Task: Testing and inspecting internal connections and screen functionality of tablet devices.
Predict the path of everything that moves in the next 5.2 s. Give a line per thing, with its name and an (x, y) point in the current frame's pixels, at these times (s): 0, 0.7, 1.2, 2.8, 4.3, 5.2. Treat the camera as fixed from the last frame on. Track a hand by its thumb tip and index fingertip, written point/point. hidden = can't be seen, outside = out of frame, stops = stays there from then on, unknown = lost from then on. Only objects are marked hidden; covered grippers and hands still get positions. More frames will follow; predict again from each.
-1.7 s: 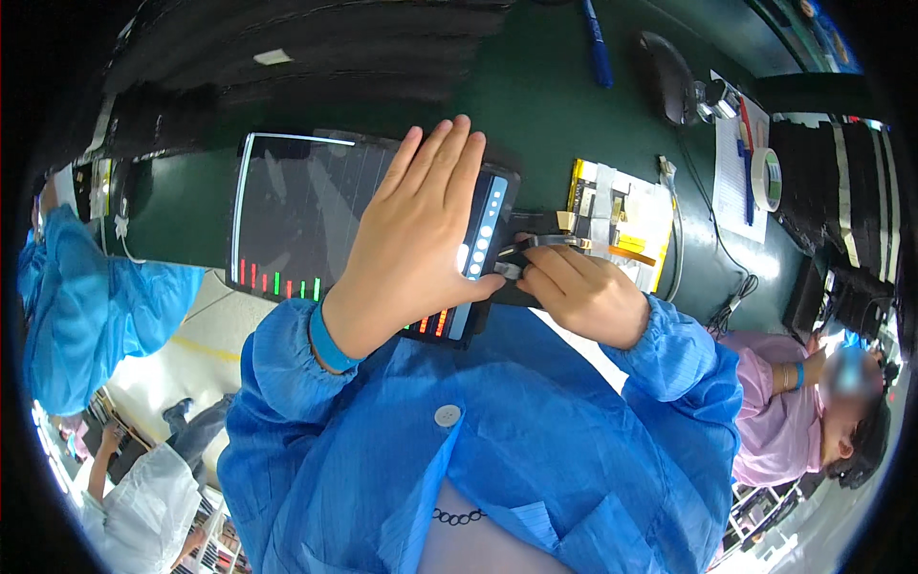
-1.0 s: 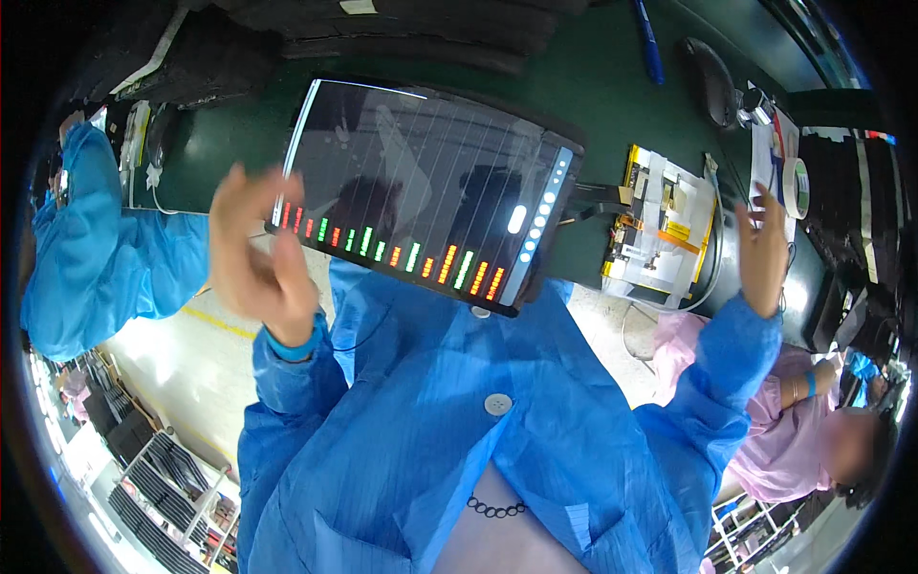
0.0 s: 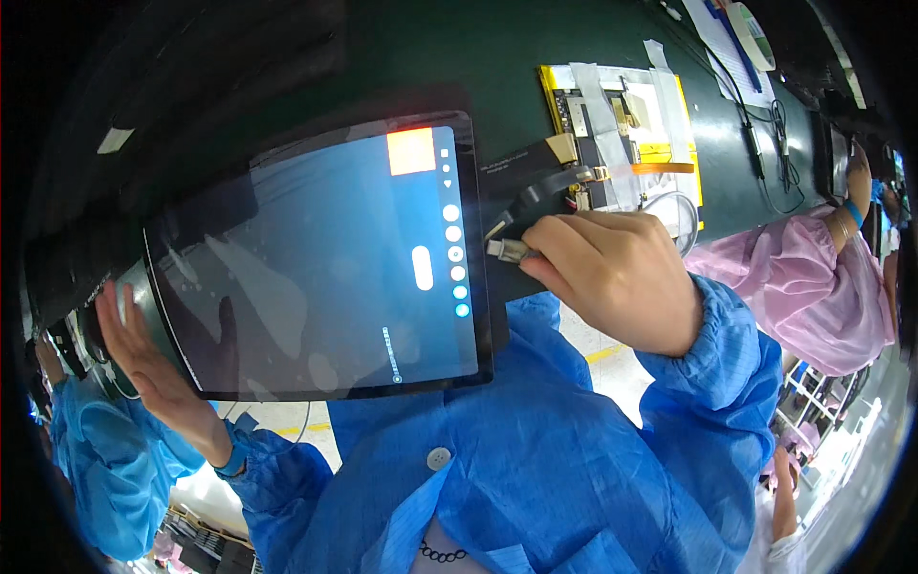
light gray USB cable: (681, 205) (678, 194) (675, 194) (730, 225) (690, 207) (660, 294)
left hand: (121, 383)/(97, 294) (152, 365)/(152, 262) (183, 365)/(152, 252) (478, 422)/(510, 257) (154, 340)/(120, 297) (143, 337)/(114, 289)
right hand: (523, 266)/(556, 253) (533, 278)/(563, 260) (536, 290)/(551, 263) (723, 139)/(730, 127) (564, 222)/(574, 252) (703, 327)/(654, 402)

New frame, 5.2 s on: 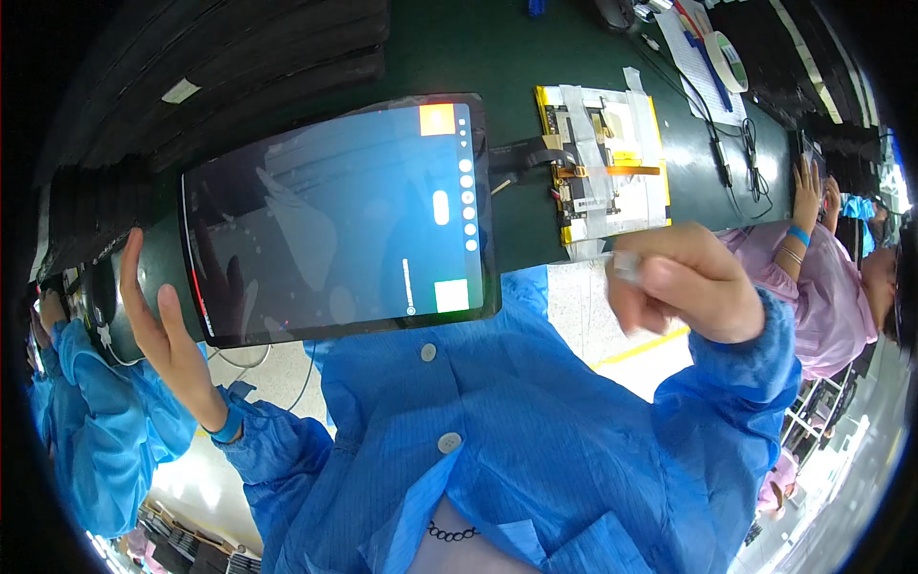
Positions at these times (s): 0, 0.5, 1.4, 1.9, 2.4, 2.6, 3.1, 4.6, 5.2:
black tablet display assembly: (341, 225) (358, 218) (345, 233) (332, 240) (331, 241) (329, 240) (358, 228) stops
light gray USB cable: (627, 264) (498, 211) (504, 241) (507, 239) (520, 254) (512, 270) (703, 185) stops
left hand: (161, 284)/(136, 238) (132, 283)/(157, 205) (179, 284)/(166, 193) (478, 244)/(453, 95) (458, 249)/(451, 111) (461, 246)/(453, 101) (449, 361)/(452, 324) (563, 157)/(563, 155) (555, 149)/(569, 139)
right hand: (652, 262)/(622, 338) (508, 217)/(529, 224) (510, 249)/(537, 258) (527, 249)/(532, 230) (543, 266)/(551, 246) (531, 279)/(549, 255) (697, 108)/(695, 94) (600, 208)/(580, 181) (596, 208)/(575, 184)

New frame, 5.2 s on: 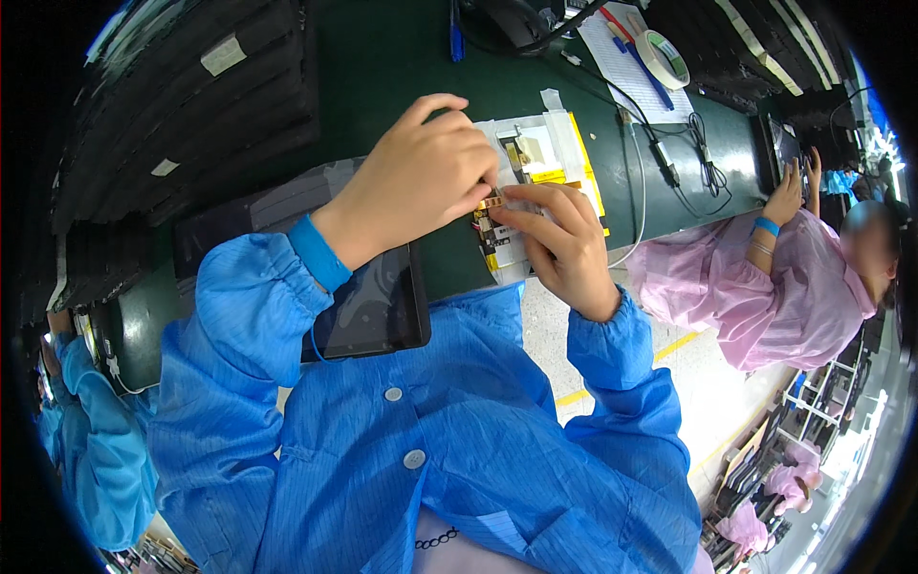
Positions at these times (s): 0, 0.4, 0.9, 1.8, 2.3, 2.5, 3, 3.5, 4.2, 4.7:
black tablet display assembly: (327, 270) (306, 267) (279, 279) (301, 281) (295, 278) (298, 279) (296, 282) (302, 280) (307, 271) (565, 173)
blue marker pen: (456, 32) (456, 32) (456, 32) (453, 29) (543, 212) (505, 346) (499, 373) (581, 328) (474, 344) (796, 201)
left hand: (476, 184)/(485, 173) (368, 284)/(367, 157) (277, 357)/(265, 338) (237, 185)/(270, 145) (168, 304)/(160, 268) (193, 307)/(187, 274) (179, 308)/(184, 270) (252, 369)/(181, 283) (271, 361)/(191, 283) (363, 392)/(311, 220)
right hand: (530, 233)/(501, 213) (493, 281)/(457, 246) (441, 358)/(418, 306) (470, 32)/(441, 21) (504, 219)/(497, 196) (437, 319)/(454, 314) (420, 308)/(448, 331) (562, 282)/(536, 275) (444, 280)/(445, 267) (763, 162)/(772, 132)

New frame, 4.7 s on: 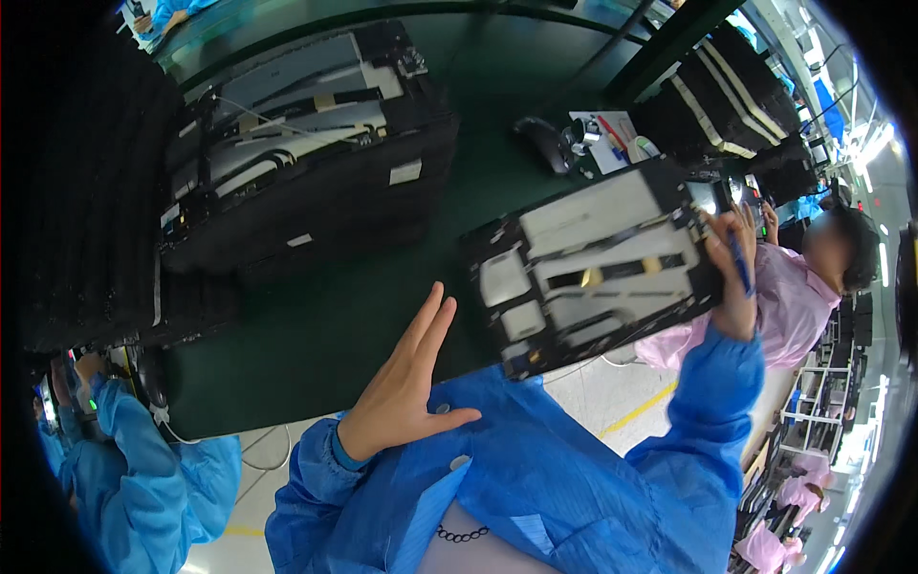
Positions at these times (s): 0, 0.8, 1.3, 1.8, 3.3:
black tablet display assembly: (595, 265) (475, 49) (460, 44) stops
blue marker pen: (737, 258) (557, 35) (569, 114) (496, 159) (467, 148)
left hand: (478, 419)/(447, 298) (422, 346)/(396, 273) (421, 336)/(414, 267) (301, 306)/(241, 251) (247, 244)/(153, 202)
right hand: (714, 241)/(720, 217) (545, 29)/(550, 29) (567, 112)/(567, 100) (500, 134)/(483, 106) (553, 19)/(527, 40)

